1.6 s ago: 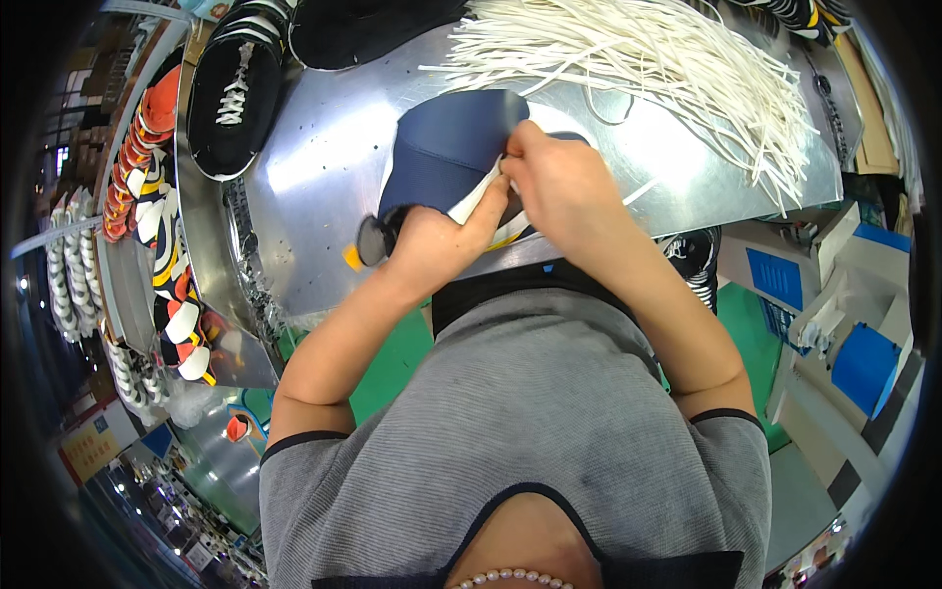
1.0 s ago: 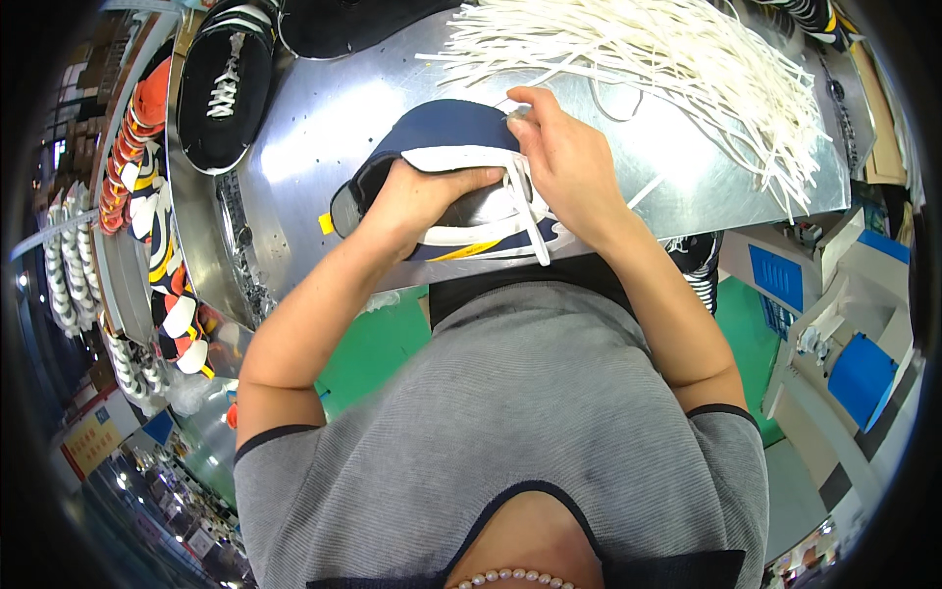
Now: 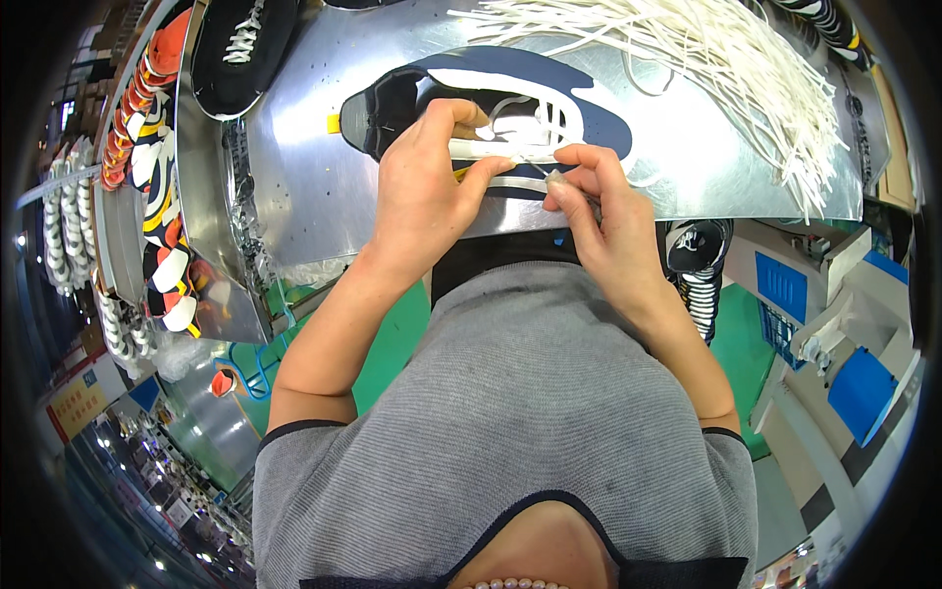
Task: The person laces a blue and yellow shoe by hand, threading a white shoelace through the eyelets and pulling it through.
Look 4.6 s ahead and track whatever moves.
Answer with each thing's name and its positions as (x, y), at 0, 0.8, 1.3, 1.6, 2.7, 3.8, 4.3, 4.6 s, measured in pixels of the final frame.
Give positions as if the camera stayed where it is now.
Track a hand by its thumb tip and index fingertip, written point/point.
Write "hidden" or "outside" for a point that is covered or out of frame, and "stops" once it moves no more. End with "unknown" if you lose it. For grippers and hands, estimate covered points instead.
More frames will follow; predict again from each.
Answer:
navy, white and yellow shoe upper: (493, 118) (481, 124) (498, 139) (487, 152) (492, 135) (470, 67) (485, 95) (481, 96)
white shoelace: (537, 121) (500, 152) (548, 127) (534, 158) (537, 141) (539, 114) (535, 91) (534, 90)
lacing hook with wrapped handle: (556, 180) (542, 155) (624, 48) (547, 100) (620, 146) (583, 136) (592, 92) (580, 89)
left hand: (507, 160)/(478, 123) (503, 184)/(492, 175) (509, 200)/(494, 161) (516, 145)/(475, 100) (491, 130)/(461, 76) (517, 131)/(499, 110) (504, 127)/(498, 107) (520, 137)/(501, 108)
right hand: (555, 186)/(562, 158) (527, 162)/(521, 140) (565, 55)/(551, 29) (509, 112)/(505, 104) (586, 166)/(608, 136) (540, 147)/(547, 153) (546, 86)/(546, 79) (542, 89)/(544, 79)

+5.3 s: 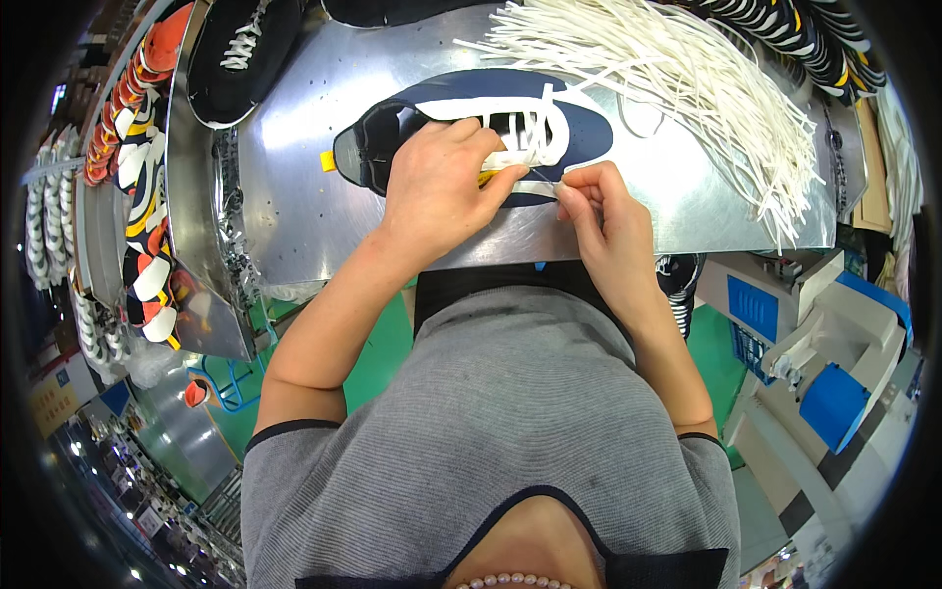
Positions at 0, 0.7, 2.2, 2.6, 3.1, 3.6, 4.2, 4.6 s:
navy, white and yellow shoe upper: (478, 130) (472, 133) (476, 160) (466, 157) (470, 151) (471, 163) (477, 174) (484, 169)
white shoelace: (533, 130) (532, 190) (519, 162) (520, 168) (519, 176) (512, 170) (496, 161) (502, 150)
lacing hook with wrapped handle: (556, 187) (692, 182) (542, 113) (538, 113) (562, 123) (586, 134) (547, 196) (533, 183)
left hand: (522, 172)/(496, 150) (497, 200)/(495, 190) (507, 136)/(478, 125) (502, 155)/(480, 127) (493, 161)/(484, 132) (478, 164)/(469, 122) (498, 171)/(482, 122) (505, 165)/(487, 122)
right hand: (560, 191)/(571, 186) (641, 176)/(649, 151) (503, 128)/(506, 127) (514, 120)/(521, 102) (529, 150)/(544, 147) (556, 140)/(562, 128) (523, 188)/(508, 163) (518, 168)/(507, 151)

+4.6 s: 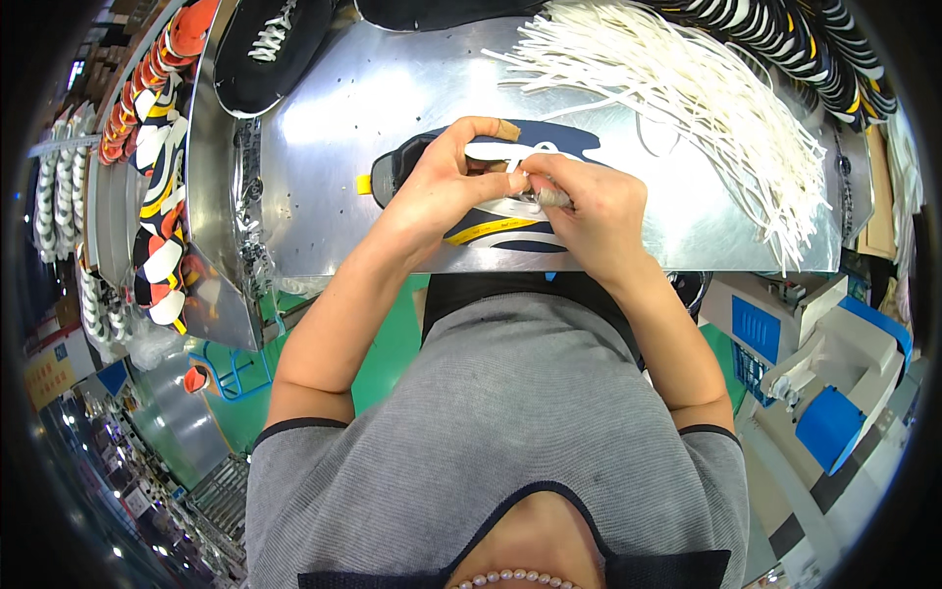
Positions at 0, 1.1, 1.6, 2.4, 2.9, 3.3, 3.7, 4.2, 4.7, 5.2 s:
navy, white and yellow shoe upper: (503, 180) (499, 156) (499, 154) (513, 169) (488, 189) (252, 85) (277, 48) (264, 54) stops
navy, white and yellow shoe upper: hidden hidden hidden hidden outside outside outside outside (419, 58) (476, 150)
white shoelace: (523, 162) (533, 167) (540, 157) (559, 175) (539, 192) (368, 97) (258, 57) stops
white shoelace: hidden hidden hidden hidden hidden hidden hidden hidden (608, 172) (701, 282)
lacing hook with wrapped handle: (551, 196) (579, 207) (574, 206) (614, 137) (584, 130) (567, 116) (584, 130) (576, 152) (501, 270) (841, 328)
stack of nested shoe uppers: (434, 12) (434, 12) (434, 12) (434, 12) (434, 12) (434, 12) (434, 12) outside outside outside
left hand: (525, 177)/(510, 134) (496, 198)/(494, 173) (513, 198)/(499, 177) (520, 219)/(517, 181) (435, 265)/(407, 228) (257, 105)/(249, 78) outside/(289, 1) outside (350, 100)/(307, 81) (589, 259)/(592, 188)
right hand: (537, 181)/(528, 163) (528, 201)/(533, 201) (549, 204)/(563, 181) (604, 143)/(599, 132) (577, 141)/(571, 127) (563, 126)/(566, 113) (580, 146)/(582, 114) (578, 157)/(580, 153) (477, 282)/(449, 262) (825, 304)/(829, 302)

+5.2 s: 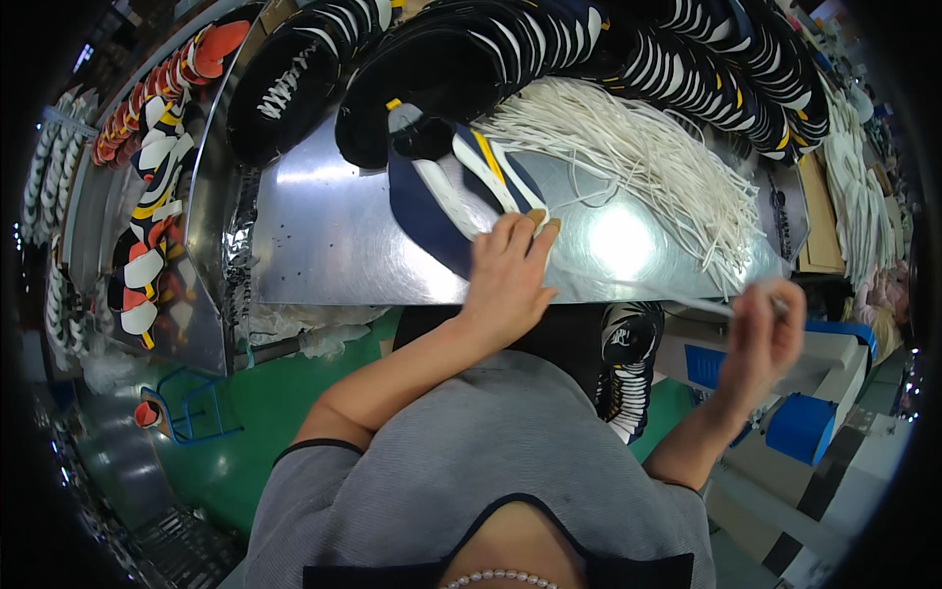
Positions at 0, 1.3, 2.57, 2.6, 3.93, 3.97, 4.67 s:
navy, white and yellow shoe upper: (464, 199) (491, 203) (459, 208) (461, 208) (481, 217) stops
white shoelace: (648, 293) (546, 271) (514, 256) (514, 258) (547, 297) (560, 290) (536, 278)
lacing hook with wrapped handle: (776, 305) (570, 234) (631, 221) (631, 212) (599, 291) (598, 273) (566, 222)
left hand: (553, 291)/(556, 229) (515, 209)/(536, 223) (497, 227)/(502, 224) (497, 225)/(502, 221) (488, 240)/(484, 219) (486, 245)/(482, 225) (523, 232)/(506, 231)
right hand: (756, 290)/(760, 288) (544, 230)/(540, 234) (589, 225)/(603, 201) (595, 218)/(615, 192) (565, 297)/(565, 286) (560, 275)/(560, 263) (544, 221)/(560, 206)

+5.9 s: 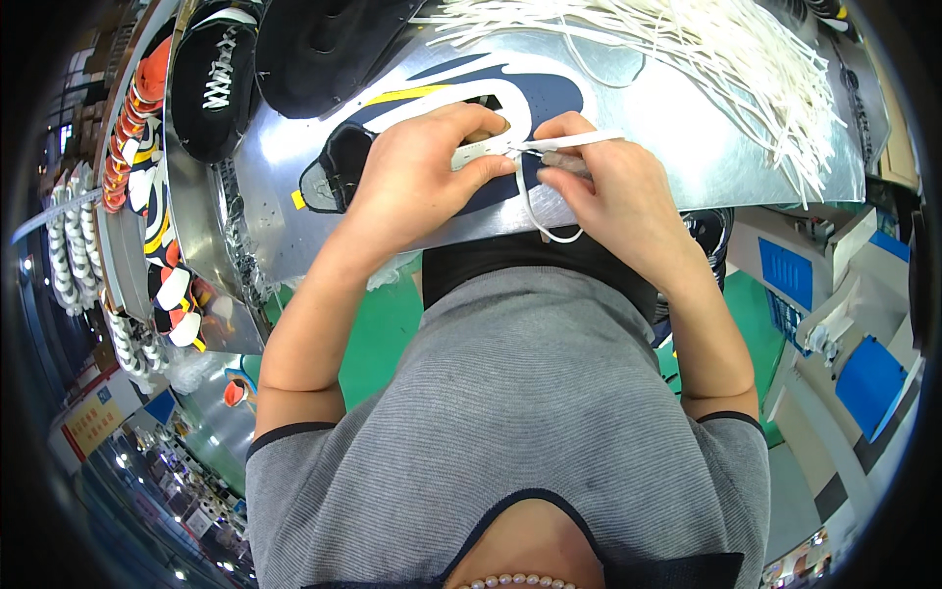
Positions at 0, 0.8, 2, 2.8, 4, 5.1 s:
navy, white and yellow shoe upper: (456, 130) (444, 124) (450, 169) (443, 130) (481, 120) (458, 117)
white shoelace: (530, 199) (528, 193) (534, 133) (511, 206) (486, 129) (532, 156)
lacing hook with wrapped handle: (564, 162) (563, 138) hidden (600, 86) hidden (571, 107)
left hand: (502, 159)/(497, 130) (511, 152)/(496, 137) (519, 209)/(524, 186) (499, 157)/(499, 173) (306, 178)/(310, 168) (504, 108)/(495, 101)
right hand: (542, 173)/(555, 150) (534, 141)/(543, 121) (536, 164)/(545, 146) (528, 122)/(573, 59) (590, 107)/(624, 80) (521, 122)/(540, 82)

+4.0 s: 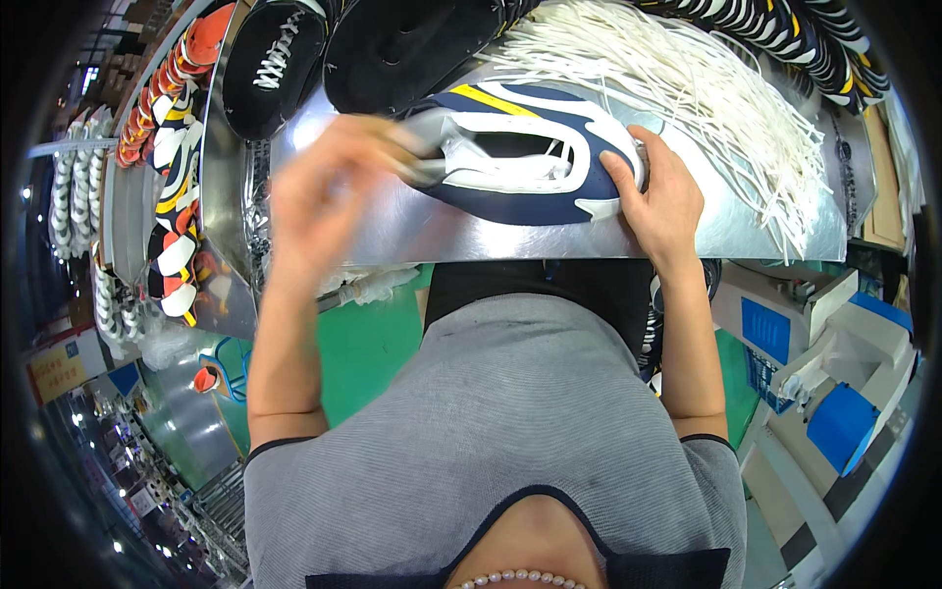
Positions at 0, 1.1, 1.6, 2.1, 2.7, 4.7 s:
navy, white and yellow shoe upper: (515, 155) (500, 148) (503, 153) (507, 160) (499, 165) (500, 182)
white shoelace: (530, 162) (558, 192) (554, 198) (557, 205) (560, 212) (530, 229)
lacing hook with wrapped handle: hidden (596, 155) (597, 174) (581, 148) (563, 121) (536, 205)
left hand: (364, 171)/(370, 163) (543, 147)/(532, 140) (539, 155)/(531, 139) (531, 175)/(533, 154) (542, 171)/(531, 147) (520, 239)/(513, 225)
right hand: (611, 158)/(642, 138) (553, 162)/(574, 130) (570, 169)/(591, 152) (548, 167)/(560, 164) (556, 128)/(566, 111) (539, 211)/(537, 196)

